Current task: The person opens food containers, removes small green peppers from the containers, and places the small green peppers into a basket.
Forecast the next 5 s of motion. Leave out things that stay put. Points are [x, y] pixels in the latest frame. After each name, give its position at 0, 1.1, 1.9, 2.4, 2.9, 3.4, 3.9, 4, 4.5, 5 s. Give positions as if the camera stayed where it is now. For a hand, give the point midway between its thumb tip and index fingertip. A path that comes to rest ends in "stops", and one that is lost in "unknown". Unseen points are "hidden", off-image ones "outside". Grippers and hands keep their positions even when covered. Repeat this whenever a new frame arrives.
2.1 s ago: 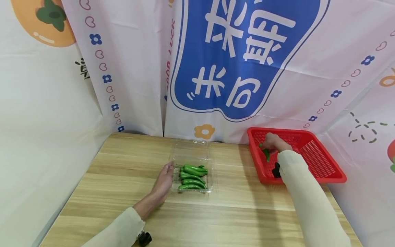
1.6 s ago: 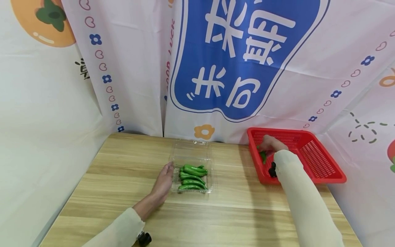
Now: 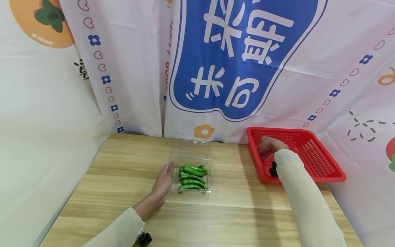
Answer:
right hand: [250, 152] [252, 140] [230, 140] [215, 149] [204, 161] [197, 170] [191, 177] [190, 178] [187, 182] [186, 185]

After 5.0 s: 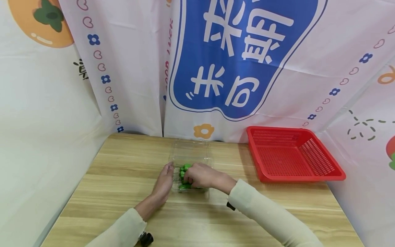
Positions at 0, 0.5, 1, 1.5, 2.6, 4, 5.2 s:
small green pepper: [186, 187] [186, 187] [186, 187] [187, 186] [189, 176] [220, 152] [255, 136]
right hand: [186, 184] [188, 183] [186, 183] [186, 186] [184, 178] [211, 150] [247, 134]

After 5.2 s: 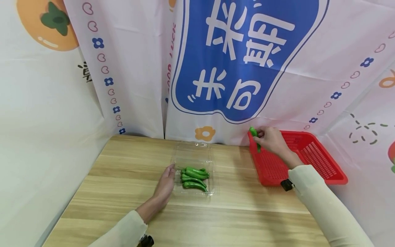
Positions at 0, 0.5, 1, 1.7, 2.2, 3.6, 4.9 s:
small green pepper: [257, 139] [269, 140] [271, 142] [266, 150] [264, 153] [263, 159] [263, 161]
right hand: [248, 137] [260, 139] [262, 143] [259, 149] [256, 152] [254, 157] [256, 158]

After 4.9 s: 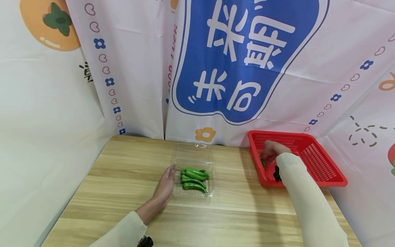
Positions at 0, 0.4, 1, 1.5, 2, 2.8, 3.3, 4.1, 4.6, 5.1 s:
right hand: [256, 159] [256, 153] [252, 145] [244, 139] [228, 142] [207, 159] [198, 172] [191, 186] stops

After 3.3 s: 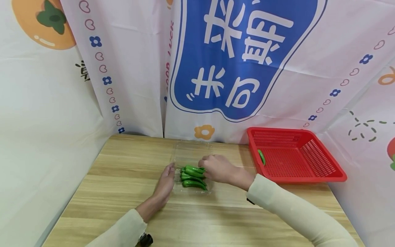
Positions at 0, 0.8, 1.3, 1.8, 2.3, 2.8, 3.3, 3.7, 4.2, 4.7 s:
small green pepper: [194, 184] [194, 184] [189, 184] [189, 184] [189, 184] [188, 183] [191, 180] [195, 177] [197, 172] [205, 163]
right hand: [197, 170] [191, 184] [190, 183] [189, 183] [187, 185] [188, 184] [190, 181] [194, 179] [196, 174] [200, 166]

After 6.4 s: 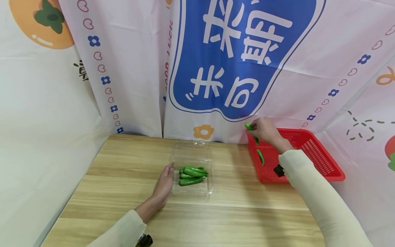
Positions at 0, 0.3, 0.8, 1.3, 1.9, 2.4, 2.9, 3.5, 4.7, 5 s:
small green pepper: [253, 131] [260, 132] [270, 136] [273, 144] [271, 148] [270, 150] [269, 152] [266, 154] stops
right hand: [243, 132] [251, 133] [261, 138] [266, 144] [263, 149] [262, 150] [260, 152] [259, 154] [261, 147] [260, 144]

